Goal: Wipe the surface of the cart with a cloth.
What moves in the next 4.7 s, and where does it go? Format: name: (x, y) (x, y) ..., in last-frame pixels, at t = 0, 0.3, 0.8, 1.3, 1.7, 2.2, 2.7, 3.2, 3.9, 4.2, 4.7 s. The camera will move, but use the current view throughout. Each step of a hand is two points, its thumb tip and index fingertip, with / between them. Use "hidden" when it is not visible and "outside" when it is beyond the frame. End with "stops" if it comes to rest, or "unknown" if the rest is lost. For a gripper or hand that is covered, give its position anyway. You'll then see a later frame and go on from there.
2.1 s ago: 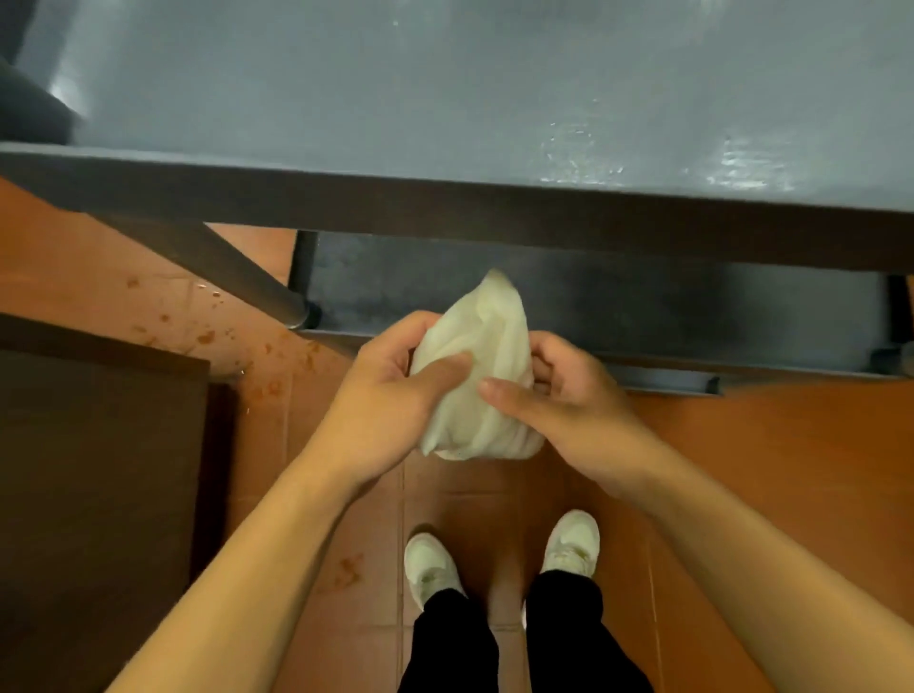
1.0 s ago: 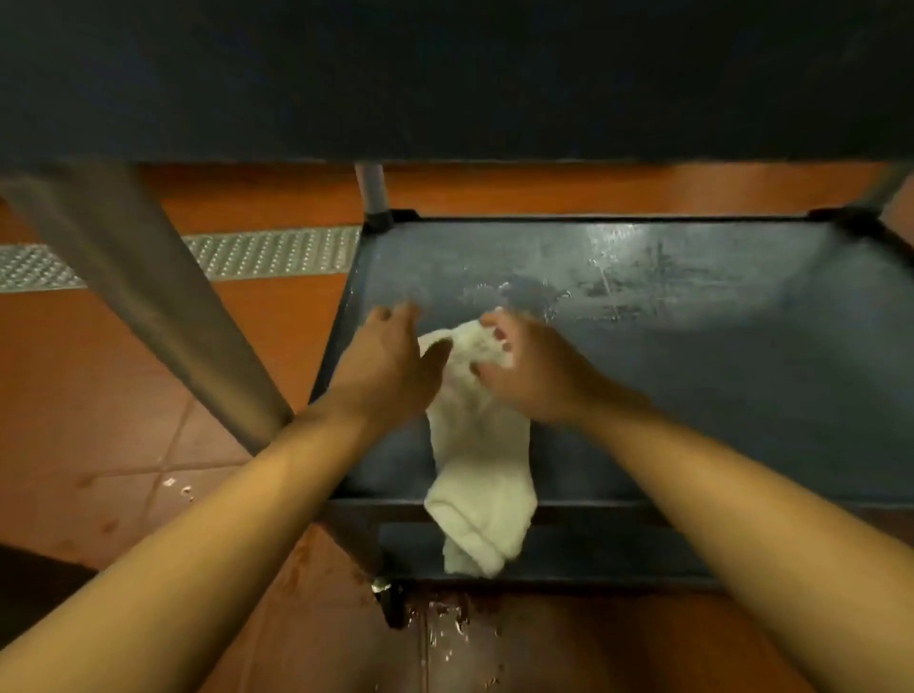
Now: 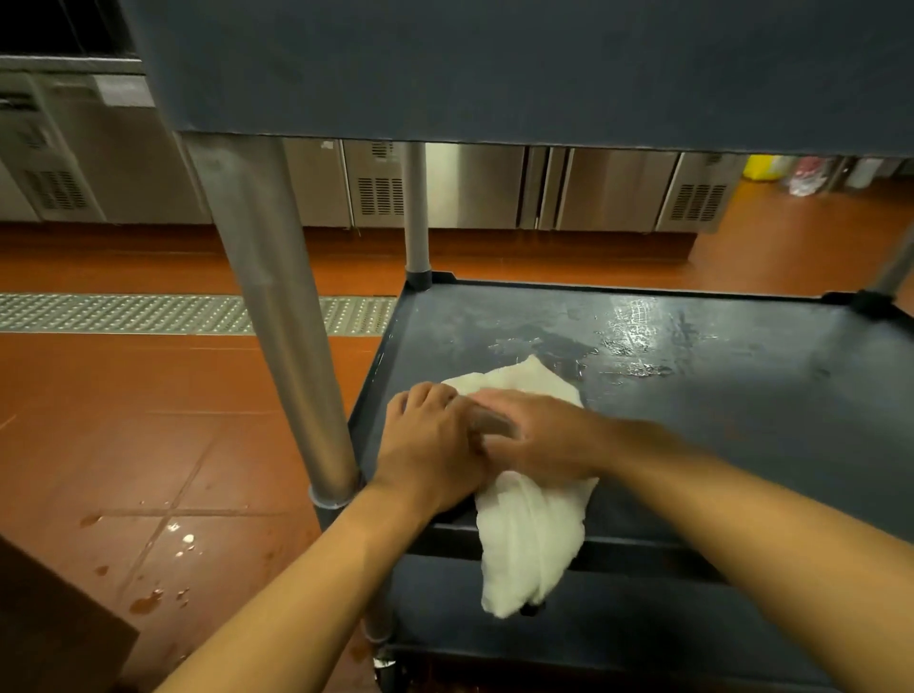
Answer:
white cloth: (528, 489) (534, 493) (533, 415) (518, 450) (671, 387) (479, 514) (541, 556) (452, 539) (450, 544) (434, 545) (393, 518)
left hand: (482, 432)/(479, 413) (452, 447)/(445, 400) (524, 453)/(460, 358) (504, 448)/(442, 362) (500, 441)/(448, 358) (468, 431)/(427, 360) (457, 438)/(413, 355) (399, 417)/(386, 372) (280, 344)/(178, 339) (272, 353)/(238, 363) (280, 374)/(245, 376)
right hand: (478, 438)/(462, 393) (471, 460)/(464, 398) (488, 382)/(473, 357) (467, 430)/(453, 410) (648, 343)/(658, 334) (429, 457)/(397, 449) (472, 500)/(445, 509) (388, 479)/(357, 484) (398, 499)/(374, 496) (375, 505)/(339, 507) (321, 449)/(326, 476)

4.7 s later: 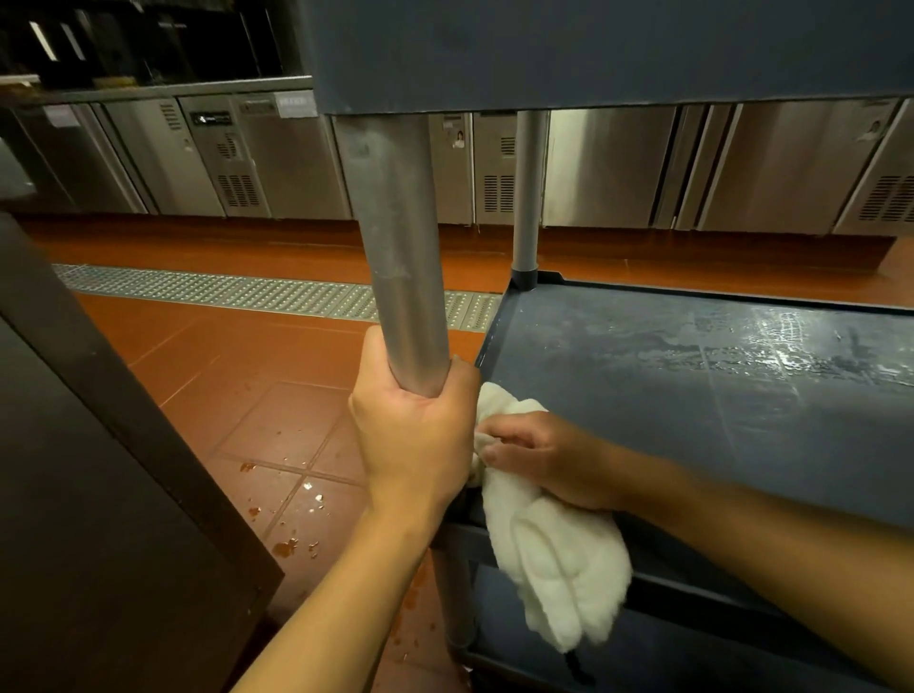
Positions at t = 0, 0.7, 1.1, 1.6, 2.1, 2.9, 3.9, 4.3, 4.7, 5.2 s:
white cloth: (546, 526) (524, 347) (524, 337) (521, 369) (551, 533) (568, 424) (662, 348) (545, 432) (803, 396) (588, 504)
left hand: (459, 361)/(432, 360) (470, 371)/(445, 369) (467, 379)/(436, 386) (457, 383)/(424, 392) (498, 394)/(463, 398) (524, 383)/(510, 332) (501, 388)/(509, 355) (505, 393)/(504, 386) (489, 394)/(498, 373) (488, 391)/(492, 384)
right hand: (477, 441)/(476, 468) (521, 294)/(520, 315) (513, 291)/(514, 291) (501, 342)/(490, 316) (521, 503)/(500, 513) (534, 368)/(520, 347) (655, 312)/(641, 306) (527, 391)/(515, 367) (802, 372)/(784, 375) (557, 465)/(534, 421)

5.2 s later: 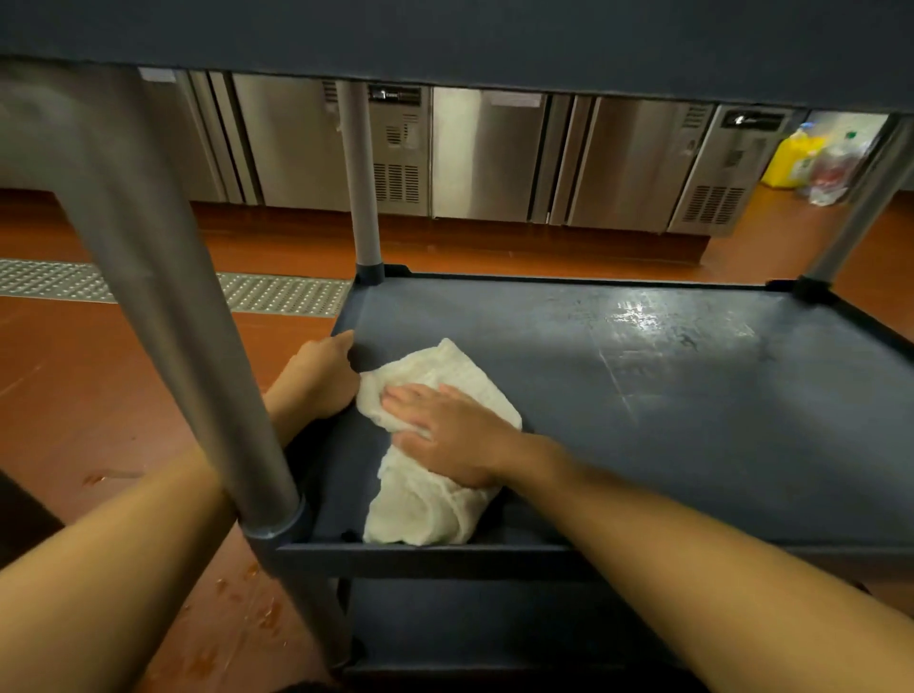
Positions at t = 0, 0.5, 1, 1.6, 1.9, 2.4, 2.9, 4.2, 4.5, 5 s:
white cloth: (428, 457) (427, 439) (441, 433) (712, 388) (715, 386) (598, 357) (599, 315) (709, 333) (711, 350) (908, 497)
left hand: (341, 364)/(348, 358) (229, 469)/(208, 488) (407, 396)/(368, 388) (465, 387)/(403, 381) (635, 382)/(580, 338) (645, 395)/(571, 351) (631, 395)/(557, 352) (644, 395)/(568, 352) (635, 389)/(561, 349) (626, 393)/(556, 352)
right hand: (398, 424)/(382, 388) (402, 410)/(384, 381) (418, 396)/(401, 372) (718, 355)/(694, 349) (702, 357)/(697, 345) (553, 324)/(546, 318) (585, 291)/(575, 293) (710, 302)/(699, 300) (707, 335)/(697, 322) (911, 471)/(876, 436)

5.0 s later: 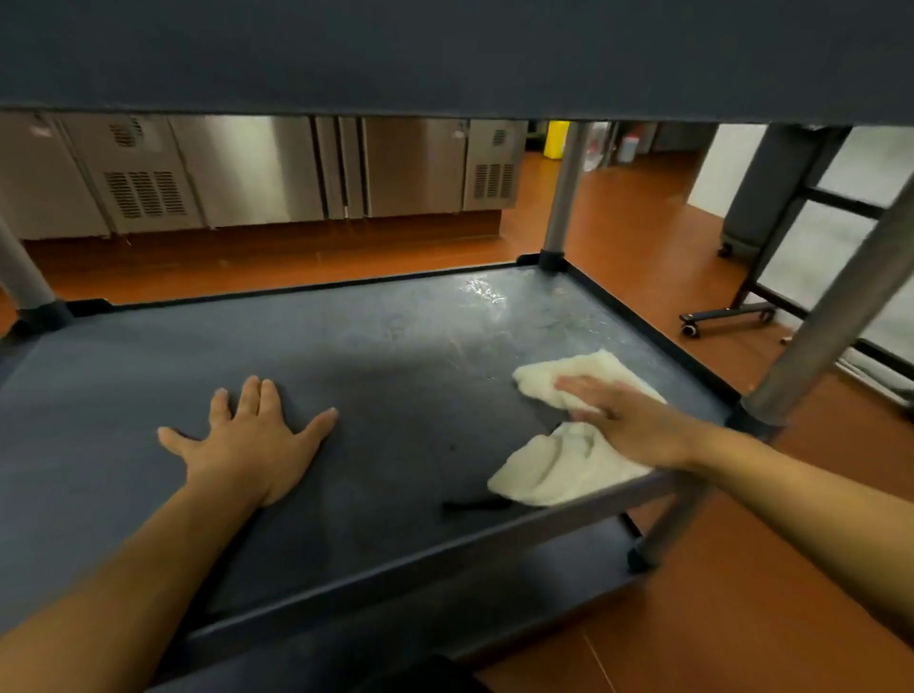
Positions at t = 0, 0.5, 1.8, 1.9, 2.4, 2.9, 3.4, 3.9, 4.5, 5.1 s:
white cloth: (578, 432) (431, 473) (637, 393) (632, 393) (517, 415) (356, 493) (378, 505) (622, 393) (636, 376) (532, 337)
left hand: (332, 406)/(269, 377) (341, 413)/(277, 384) (347, 402)/(293, 379) (361, 384)/(322, 353) (335, 344)/(328, 330) (297, 333)/(310, 338) (317, 345)/(324, 356) (334, 354)/(338, 353) (464, 400)/(424, 353) (578, 469)/(557, 434)
right hand: (573, 410)/(556, 383) (387, 469)/(389, 415) (626, 359)/(636, 372) (623, 362)/(633, 370) (513, 369)/(497, 388) (341, 474)/(315, 467) (403, 545)/(356, 496) (615, 392)/(627, 388) (645, 377)/(659, 373) (519, 333)/(528, 331)

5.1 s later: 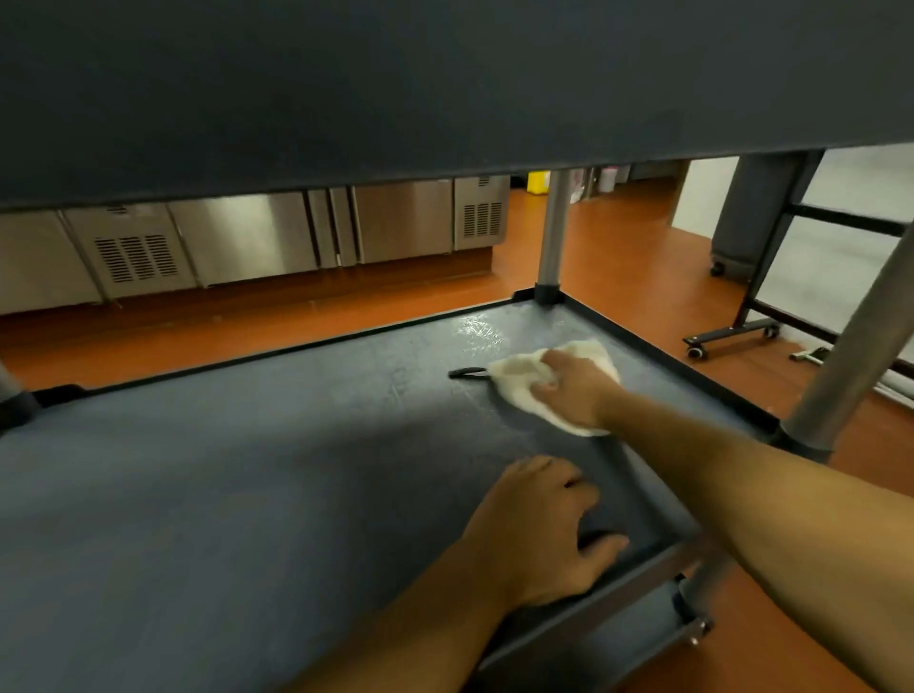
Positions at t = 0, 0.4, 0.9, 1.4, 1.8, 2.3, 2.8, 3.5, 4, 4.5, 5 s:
white cloth: (546, 383) (509, 392) (574, 338) (522, 347) (541, 342) (317, 382) (505, 350) (288, 497) hidden hidden hidden
left hand: (619, 539)/(588, 495) (614, 543)/(607, 482) (552, 523)/(591, 492) (451, 414)/(412, 376) (443, 450)/(401, 407) (437, 452)/(395, 402) (348, 393)/(319, 388) (136, 443)/(168, 431) unknown
right hand: (532, 380)/(540, 376) (513, 391)/(509, 376) (564, 324)/(571, 334) (514, 350)/(528, 348) (536, 329)/(546, 332) (321, 388)/(332, 385) (506, 341)/(510, 347) (268, 497)/(270, 498) unknown

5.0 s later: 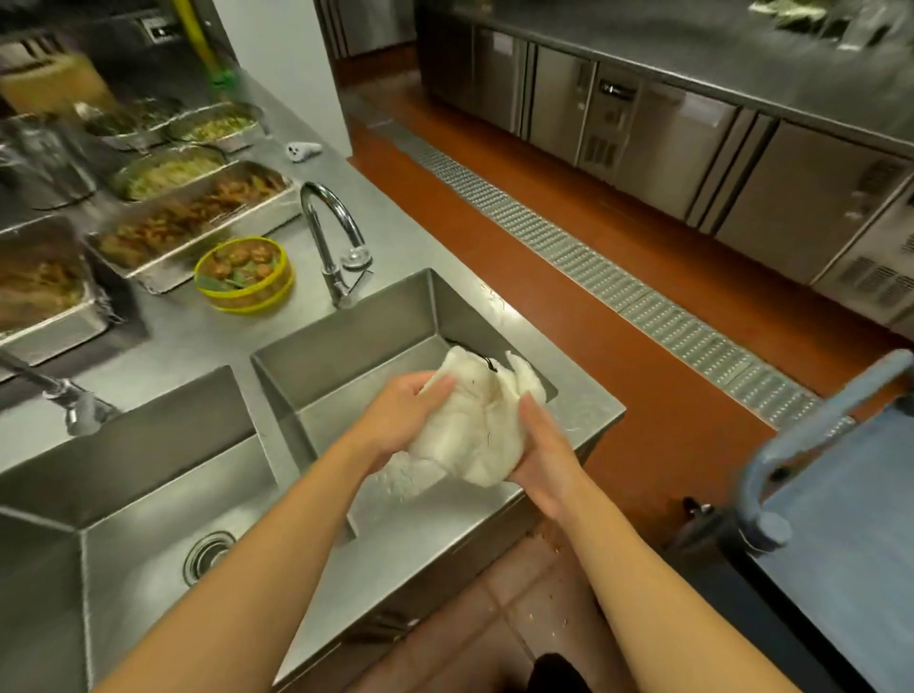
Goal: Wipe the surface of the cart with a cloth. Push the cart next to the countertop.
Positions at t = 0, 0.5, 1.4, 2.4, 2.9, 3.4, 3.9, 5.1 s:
white cloth: (464, 423) (459, 332) (454, 280) stops
gray three-shelf utility cart: (850, 557) (850, 557) (850, 557) (850, 557) (850, 557) (850, 557) (850, 557) outside
left hand: (453, 375)/(466, 390) (392, 295)/(402, 296) (420, 243)/(418, 262) unknown
right hand: (522, 389)/(504, 377) (512, 290)/(517, 287) (508, 221)/(508, 238) unknown

